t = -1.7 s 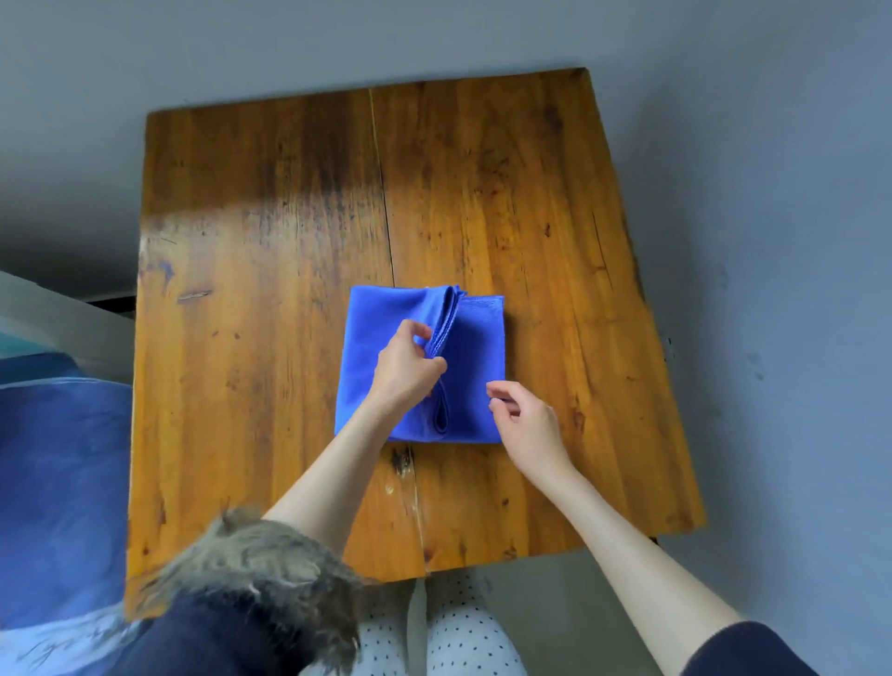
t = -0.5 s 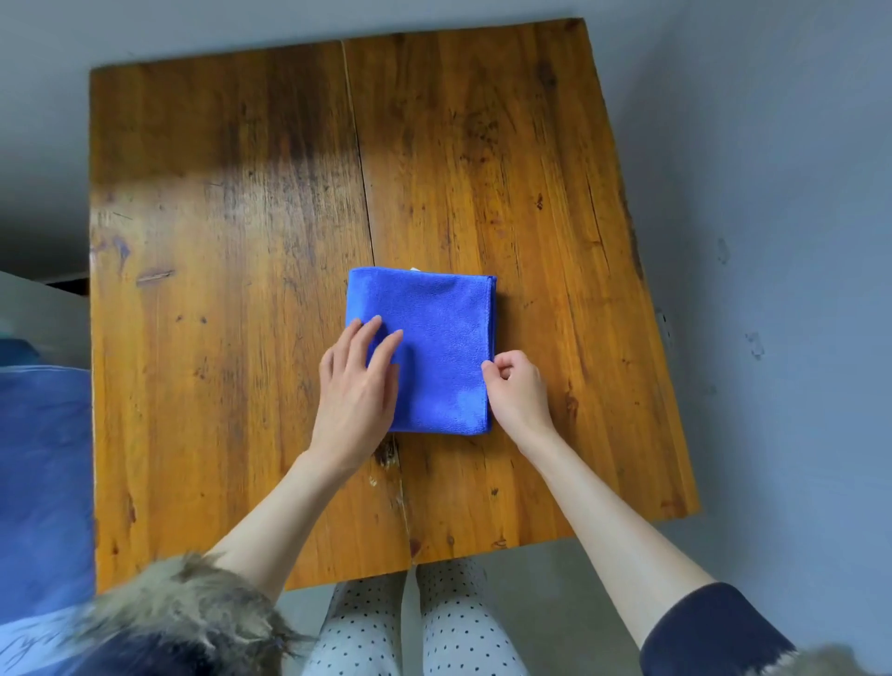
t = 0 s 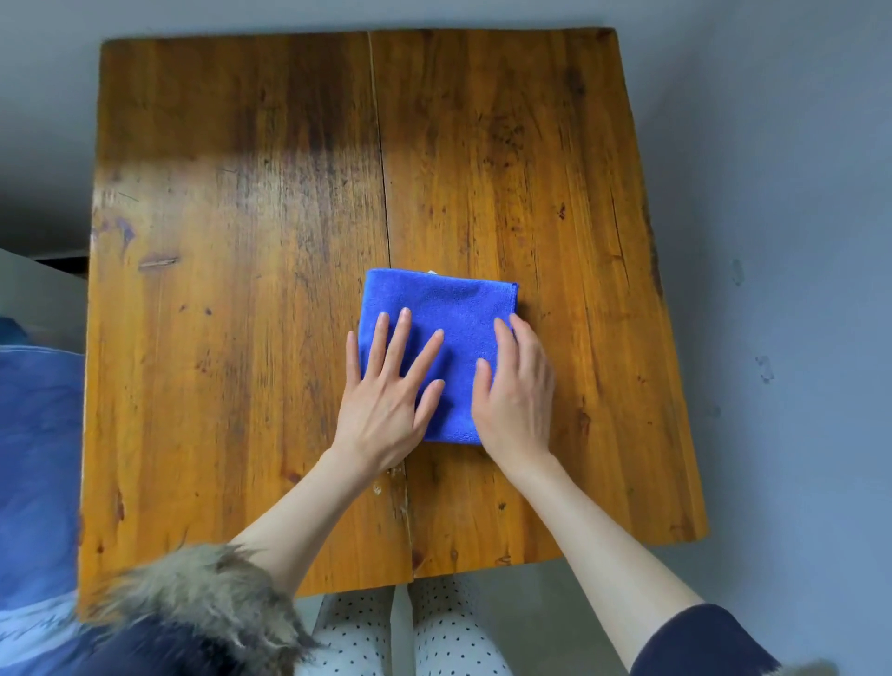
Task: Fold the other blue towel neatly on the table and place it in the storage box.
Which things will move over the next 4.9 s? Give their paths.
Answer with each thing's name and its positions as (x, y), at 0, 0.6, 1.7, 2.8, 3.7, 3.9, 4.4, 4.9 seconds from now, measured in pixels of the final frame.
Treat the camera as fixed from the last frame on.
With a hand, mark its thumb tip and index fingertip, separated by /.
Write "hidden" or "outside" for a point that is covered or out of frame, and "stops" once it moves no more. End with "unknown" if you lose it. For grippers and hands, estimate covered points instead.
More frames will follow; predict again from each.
blue towel: (438, 357) (436, 356) (429, 360) outside outside outside outside outside
left hand: (437, 380)/(434, 333) (416, 341)/(406, 291) (378, 352)/(360, 345) outside outside outside outside outside
right hand: (486, 360)/(499, 326) (484, 336)/(501, 300) (491, 349)/(486, 351) outside outside outside outside outside

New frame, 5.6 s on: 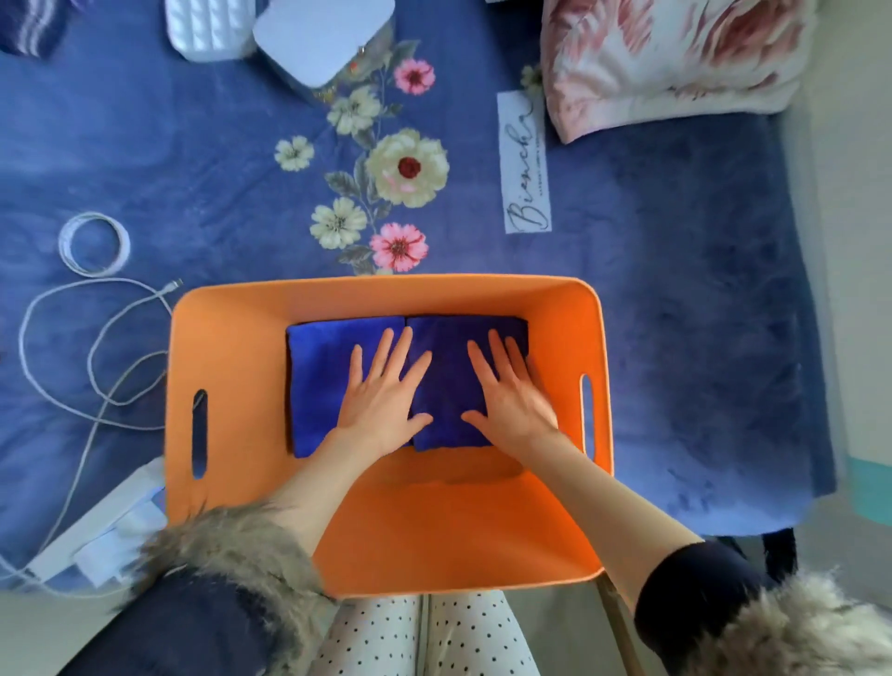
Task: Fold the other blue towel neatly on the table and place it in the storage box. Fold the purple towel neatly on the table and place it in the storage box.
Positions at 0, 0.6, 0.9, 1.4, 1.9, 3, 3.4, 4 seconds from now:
left hand: (433, 410)/(428, 343) (597, 553)/(553, 363) outside unknown
right hand: (460, 408)/(473, 334) (667, 520)/(767, 421) outside outside outside outside outside outside

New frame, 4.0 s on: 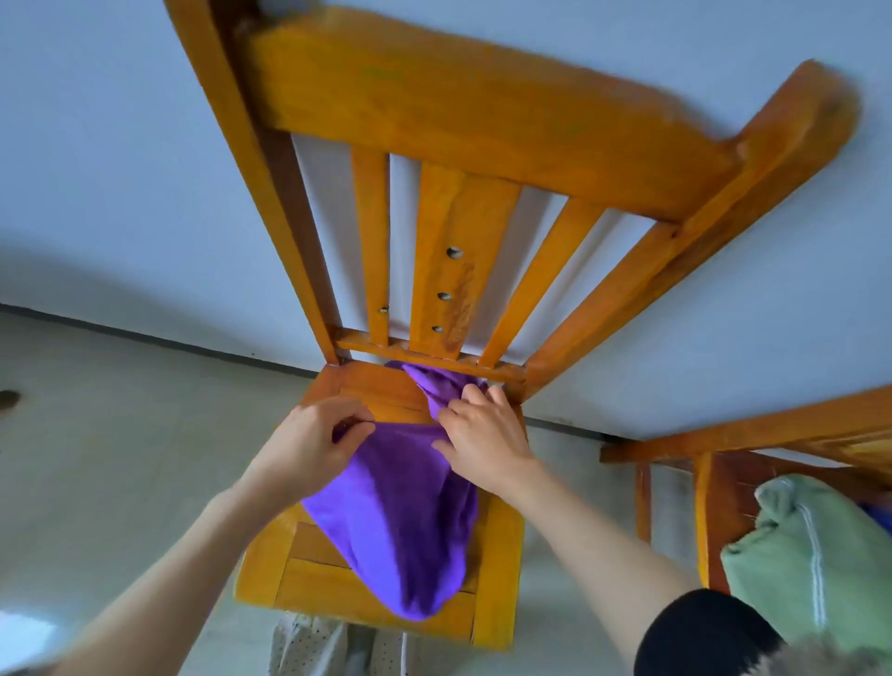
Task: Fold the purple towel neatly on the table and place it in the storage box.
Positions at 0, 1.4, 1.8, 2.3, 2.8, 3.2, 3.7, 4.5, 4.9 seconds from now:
purple towel: (401, 495) hidden hidden hidden hidden outside outside outside outside

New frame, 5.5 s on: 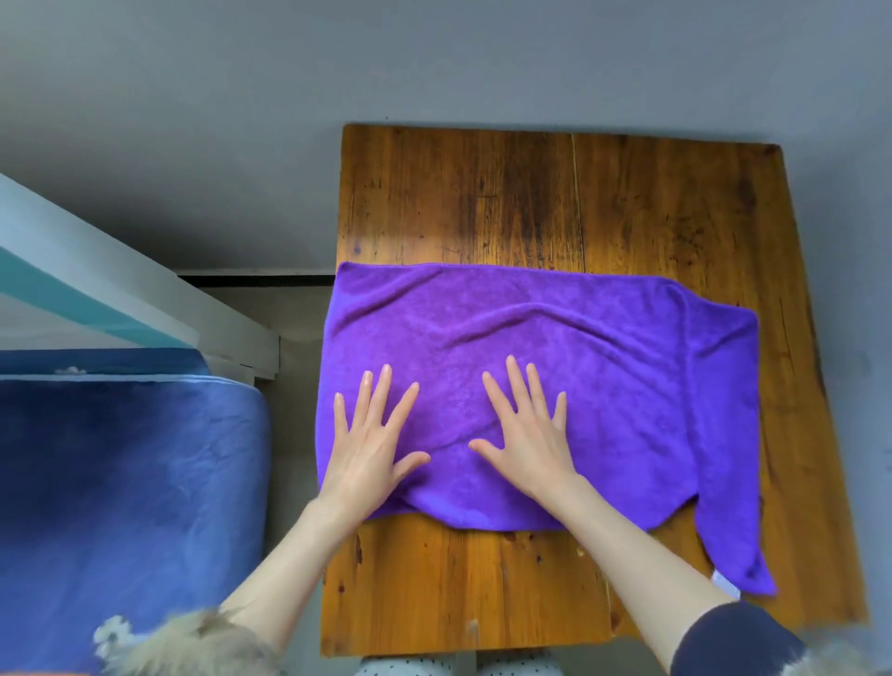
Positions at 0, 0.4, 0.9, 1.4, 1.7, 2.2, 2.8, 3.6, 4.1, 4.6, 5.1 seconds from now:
purple towel: (537, 401) (537, 402) (539, 401) (532, 399) (531, 401) (555, 404) (570, 401) (566, 397) (576, 400) (530, 399) (516, 397)
left hand: (425, 456)/(411, 382) (395, 513)/(355, 431) (407, 491)/(384, 416) (526, 466)/(529, 405) (611, 460)/(609, 395) (636, 440)/(629, 370) (635, 440)/(626, 372) (721, 418)/(734, 428) (754, 401)/(771, 410) (588, 397)/(600, 391) (624, 451)/(576, 407)
right hand: (468, 438)/(486, 366) (463, 501)/(494, 425) (469, 493)/(493, 422) (615, 423)/(633, 378) (734, 400)/(746, 389) (783, 386)/(780, 391) (800, 405)/(799, 412) (756, 364)/(750, 375) (749, 358)/(749, 361) (703, 333)/(683, 341) (698, 419)/(679, 377)

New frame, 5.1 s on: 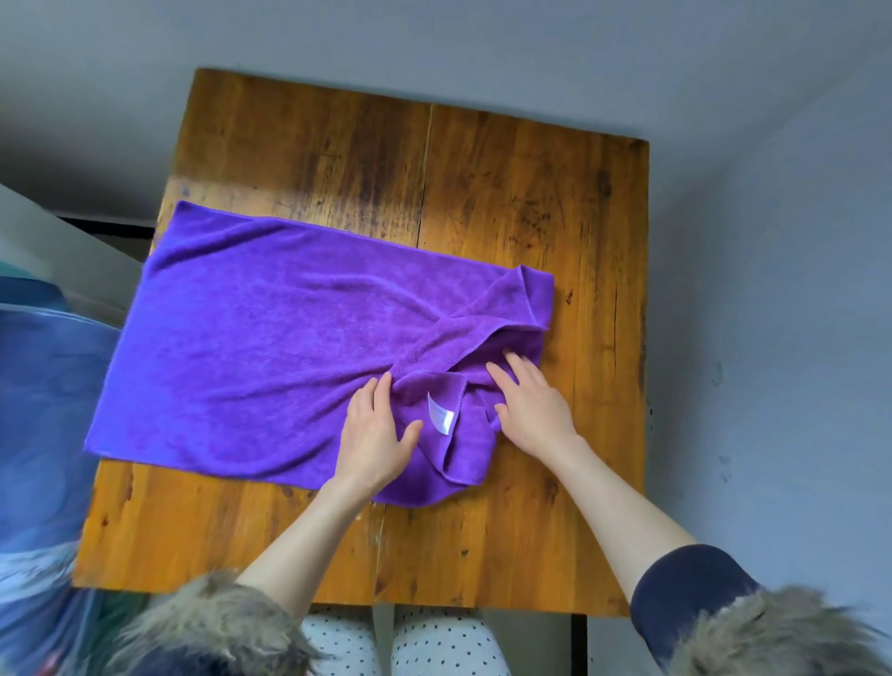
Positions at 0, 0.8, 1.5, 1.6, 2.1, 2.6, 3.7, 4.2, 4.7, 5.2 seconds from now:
purple towel: (318, 355) (334, 354) (330, 358) (341, 356) (355, 361) (296, 365) (273, 349) (265, 350) (242, 337) (271, 241)
left hand: (416, 420)/(381, 373) (443, 400)/(439, 394) (436, 381)/(425, 390) (421, 361)/(409, 367) (424, 384)/(407, 391) (138, 386)/(143, 373) (112, 408)/(123, 419) (117, 408)/(119, 409) (49, 353)/(54, 351) outside
right hand: (499, 397)/(492, 355) (555, 346)/(551, 343) (568, 308)/(560, 308) (579, 287)/(572, 290) (645, 237)/(629, 258) (477, 205)/(459, 225) (207, 191)/(220, 204) (201, 188)/(212, 204) (332, 145)/(315, 154) (670, 47)/(654, 33)

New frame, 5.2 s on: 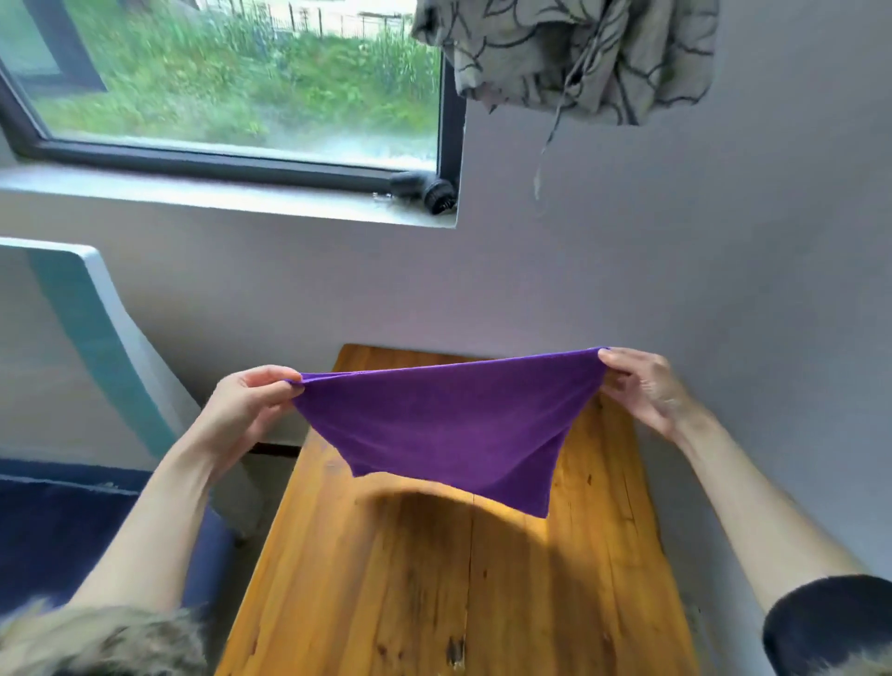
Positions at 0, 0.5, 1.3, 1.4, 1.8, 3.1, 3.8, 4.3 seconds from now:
purple towel: (453, 425) (467, 435) (459, 438) (457, 439) (457, 452) (448, 578) (452, 547) (455, 559)
left hand: (300, 389)/(307, 385) (319, 364)/(323, 348) (307, 390)/(346, 392) (305, 397)/(340, 400) (332, 393)/(346, 393) (325, 613)/(328, 612) (365, 492)/(371, 485) (363, 484)/(358, 470)
right hand: (595, 358)/(586, 360) (636, 377)/(629, 368) (617, 392)/(600, 382) (611, 392)/(601, 386) (606, 378)/(602, 367) (582, 628)/(578, 622) (559, 511)/(554, 507) (561, 499)/(563, 497)

